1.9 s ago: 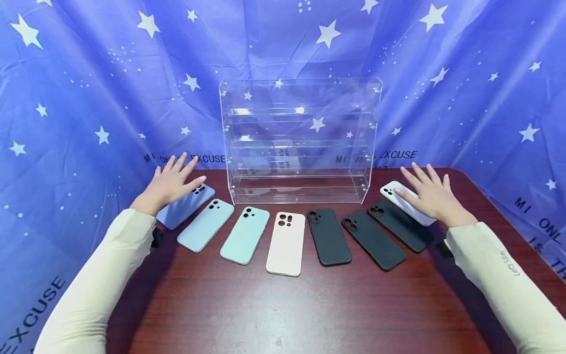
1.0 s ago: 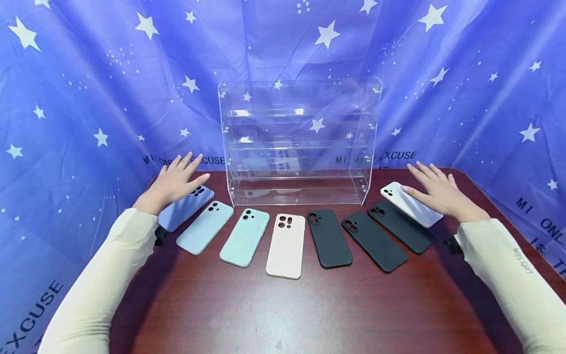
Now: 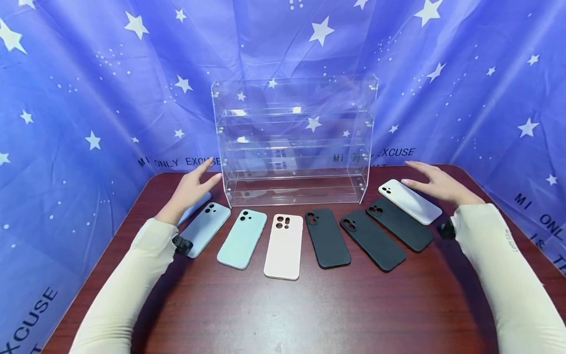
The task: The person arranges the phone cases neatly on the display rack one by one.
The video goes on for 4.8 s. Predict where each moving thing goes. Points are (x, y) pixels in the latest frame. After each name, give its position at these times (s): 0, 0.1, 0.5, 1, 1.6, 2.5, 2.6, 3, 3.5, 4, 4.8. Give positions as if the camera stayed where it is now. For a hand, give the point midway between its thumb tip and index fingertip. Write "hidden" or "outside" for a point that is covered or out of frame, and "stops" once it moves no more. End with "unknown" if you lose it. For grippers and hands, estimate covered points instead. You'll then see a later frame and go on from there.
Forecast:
white phone case: (409, 202) (409, 202) (409, 202) (409, 202) (408, 201) (404, 198) (404, 198) (404, 195) (408, 192) (416, 141) (342, 57)
left hand: (219, 166) (220, 167) (226, 171) stops
right hand: (412, 172) (412, 173) (406, 177) (401, 186) (399, 191) (396, 192) (395, 192) (399, 185) (405, 177) (430, 125) (368, 47)

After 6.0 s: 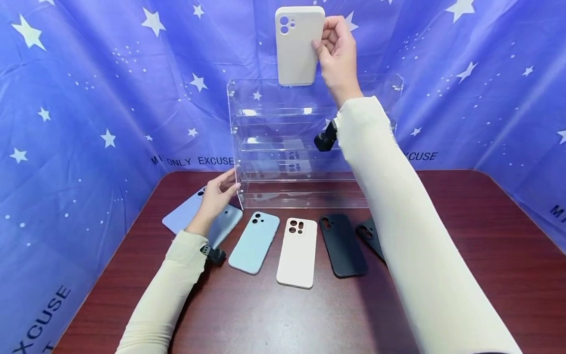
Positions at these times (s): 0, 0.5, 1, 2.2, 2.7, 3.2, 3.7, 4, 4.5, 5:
white phone case: (299, 46) (287, 56) (276, 67) (279, 74) stops
right hand: (320, 32) (306, 44) (294, 52) (298, 62) (304, 57) (337, 104) (365, 179) (383, 203) (402, 216) (407, 218)

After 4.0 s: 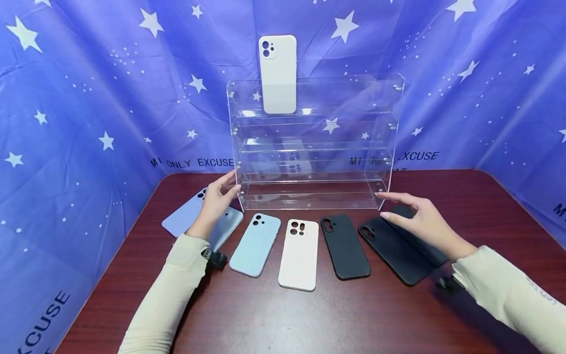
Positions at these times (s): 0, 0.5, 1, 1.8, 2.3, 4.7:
right hand: (386, 204) (405, 216) (409, 218) (408, 217) (407, 212) unknown

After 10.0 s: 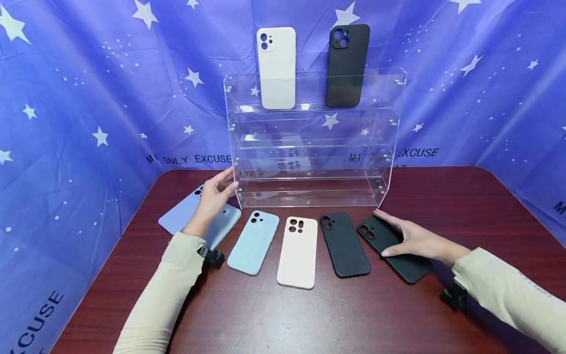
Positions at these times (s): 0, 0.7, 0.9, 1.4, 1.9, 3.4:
black phone case with oval camera cutout: (394, 249) (397, 251) (398, 250) (400, 258) (396, 240) (337, 94)
right hand: (382, 231) (379, 233) (384, 227) (390, 223) (389, 204) (360, 61)

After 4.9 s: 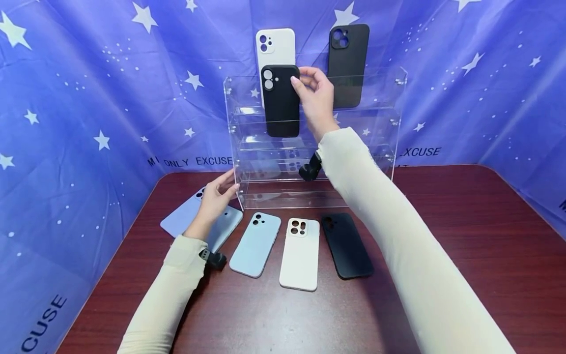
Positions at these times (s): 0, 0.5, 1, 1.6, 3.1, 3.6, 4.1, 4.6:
black phone case with oval camera cutout: (281, 101) (279, 112) stops
right hand: (297, 72) (295, 86) (296, 91) (323, 104) (346, 223) (342, 231) (344, 226) (356, 220)

